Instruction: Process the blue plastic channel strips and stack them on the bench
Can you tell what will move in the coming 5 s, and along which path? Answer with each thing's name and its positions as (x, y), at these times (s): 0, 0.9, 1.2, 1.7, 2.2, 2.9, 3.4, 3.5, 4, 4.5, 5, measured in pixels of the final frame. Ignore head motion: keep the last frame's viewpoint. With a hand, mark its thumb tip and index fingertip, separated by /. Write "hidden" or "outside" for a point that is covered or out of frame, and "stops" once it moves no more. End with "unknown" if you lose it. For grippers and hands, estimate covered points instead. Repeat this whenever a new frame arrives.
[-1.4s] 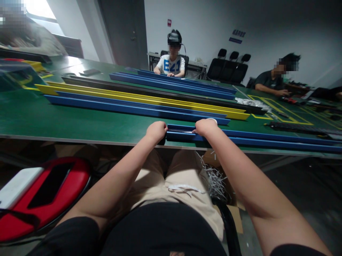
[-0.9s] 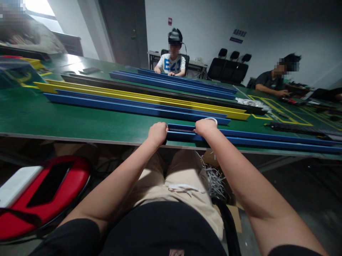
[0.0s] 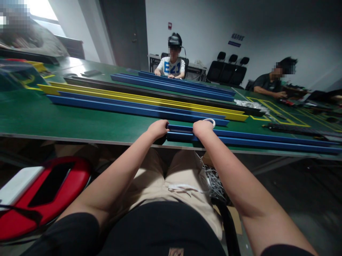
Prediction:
blue plastic channel strip: (252, 140) (254, 141) (254, 142) (255, 141) (252, 142) (253, 141) (252, 141) (252, 141) (253, 140) (241, 140) (234, 141)
white tape roll: (210, 123) (211, 124) (217, 126) (224, 133) (227, 133) (231, 133) (230, 133) (230, 133) (230, 133) (214, 132) (202, 133)
left hand: (169, 130)/(168, 127) (183, 133)/(182, 130) (183, 132)/(182, 129) (183, 132)/(182, 129) (182, 132)/(182, 129) (183, 131)/(181, 129) (184, 132)/(183, 130) (187, 133)/(186, 130) (195, 133)/(193, 131) (178, 132)/(175, 130) (167, 131)/(166, 129)
right hand: (196, 131)/(197, 129) (193, 132)/(197, 129) (205, 127)/(205, 128) (212, 135)/(213, 130) (211, 134)/(214, 132) (216, 131)/(215, 132) (216, 131)/(214, 132) (216, 131)/(213, 132) (216, 131)/(214, 132) (197, 131)/(198, 130) (190, 132)/(194, 133)

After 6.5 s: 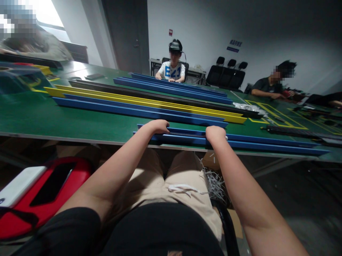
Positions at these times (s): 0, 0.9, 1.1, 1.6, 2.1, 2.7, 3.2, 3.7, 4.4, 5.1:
blue plastic channel strip: (232, 142) (230, 142) (230, 141) (223, 141) (226, 142) (226, 142) (224, 141) (224, 141) (220, 141) (209, 140)
white tape roll: (226, 137) (225, 138) (225, 138) (218, 137) hidden hidden hidden hidden hidden hidden
left hand: (169, 133)/(167, 131) (189, 135)/(188, 133) (192, 136)/(190, 133) (185, 135)/(182, 132) (177, 135)/(177, 132) (177, 135)/(177, 131) (178, 134)/(177, 131) (190, 136)/(189, 134) (187, 135)/(184, 133) (178, 134)/(176, 131)
right hand: (211, 133)/(209, 134) (210, 133)/(209, 134) (209, 134)/(208, 134) (200, 134)/(201, 133) (192, 135)/(196, 134) (199, 136)/(203, 135) (201, 136)/(203, 134) (201, 135)/(203, 134) (193, 135)/(197, 134) (203, 136)/(206, 135)

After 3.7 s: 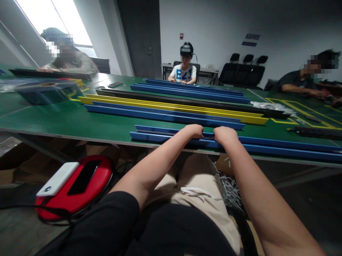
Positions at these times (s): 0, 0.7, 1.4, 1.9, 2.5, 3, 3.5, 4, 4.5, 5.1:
blue plastic channel strip: (242, 144) (237, 144) (223, 142) (224, 142) (219, 142) (218, 142) (217, 142) (209, 142) (201, 141) (199, 141)
white tape roll: hidden hidden hidden hidden hidden hidden hidden hidden (213, 137) (231, 140)
left hand: (203, 138)/(202, 136) (200, 137)/(197, 135) (190, 136)/(189, 133) (191, 136)/(189, 134) (200, 137)/(196, 135) (210, 140)/(206, 136) (210, 139)/(208, 137) (199, 138)/(197, 136) (183, 137)/(184, 135) (184, 137)/(184, 134)
right hand: (215, 137)/(217, 136) (206, 137)/(210, 136) (216, 139)/(221, 137) (216, 138)/(220, 136) (217, 138)/(220, 136) (217, 138)/(220, 136) (217, 138)/(220, 137) (207, 137)/(210, 136) (191, 136)/(195, 134) (216, 137)/(216, 135)

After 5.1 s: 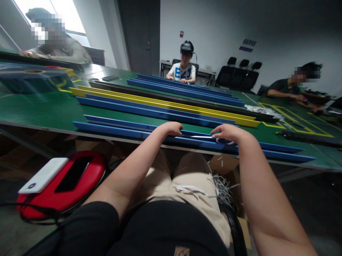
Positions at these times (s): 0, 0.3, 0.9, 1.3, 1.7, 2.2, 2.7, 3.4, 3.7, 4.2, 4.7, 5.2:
blue plastic channel strip: (196, 140) (196, 140) (196, 140) (194, 139) (193, 138) (193, 139) (193, 139) (193, 139) (191, 138) (190, 138) (189, 138) (187, 139)
left hand: (181, 135)/(181, 133) (181, 135)/(180, 133) (181, 135)/(181, 133) (181, 135)/(181, 133) (181, 135)/(180, 133) (181, 135)/(181, 133) (181, 135)/(181, 133) (181, 135)/(181, 133) (183, 136)/(183, 132) (188, 137)/(186, 133) (192, 137)/(188, 134) (198, 138)/(193, 135)

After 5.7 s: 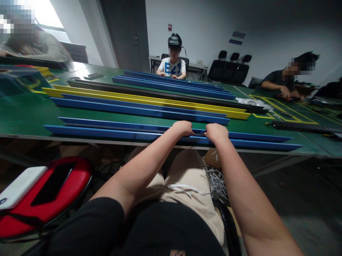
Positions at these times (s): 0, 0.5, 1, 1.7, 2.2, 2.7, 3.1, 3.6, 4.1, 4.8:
blue plastic channel strip: (175, 136) (172, 135) (172, 135) (152, 135) (146, 134) (145, 134) (145, 134) (144, 133) (142, 133) (140, 133)
white tape roll: hidden hidden (227, 138) (204, 135) (196, 132) (209, 133) (219, 135) hidden hidden hidden
left hand: (195, 135)/(189, 133) (201, 136)/(195, 133) (199, 135)/(197, 133) (177, 132)/(175, 130) (168, 132)/(167, 130) stops
right hand: (204, 134)/(208, 132) (203, 134)/(208, 132) (205, 134)/(208, 133) (185, 131)/(187, 131) (174, 131)/(178, 129) (194, 134)/(195, 130) (206, 133)/(207, 130) (205, 135)/(209, 134) stops

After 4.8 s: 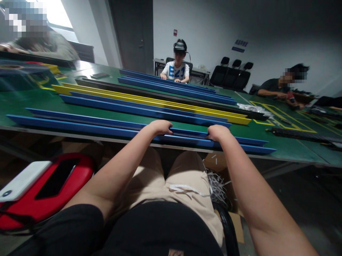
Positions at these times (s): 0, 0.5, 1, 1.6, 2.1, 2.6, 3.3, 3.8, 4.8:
blue plastic channel strip: (144, 133) (142, 132) (140, 131) (140, 131) (139, 131) (139, 131) (128, 132) (122, 131) (121, 132)
white tape roll: hidden hidden hidden hidden hidden (229, 140) (215, 138) (203, 136) hidden
left hand: (172, 134)/(170, 131) (173, 134)/(170, 130) (179, 135)/(176, 132) (190, 136)/(186, 133) (199, 138)/(195, 135) (199, 137)/(195, 134) (185, 138)/(181, 135) (172, 136)/(170, 134) (172, 136)/(171, 133)
right hand: (206, 138)/(210, 135) (207, 138)/(210, 135) (206, 138)/(210, 135) (206, 138)/(210, 135) (207, 138)/(210, 135) (211, 135)/(210, 136) (199, 134)/(197, 135) (183, 135)/(185, 134) (205, 141)/(210, 139)

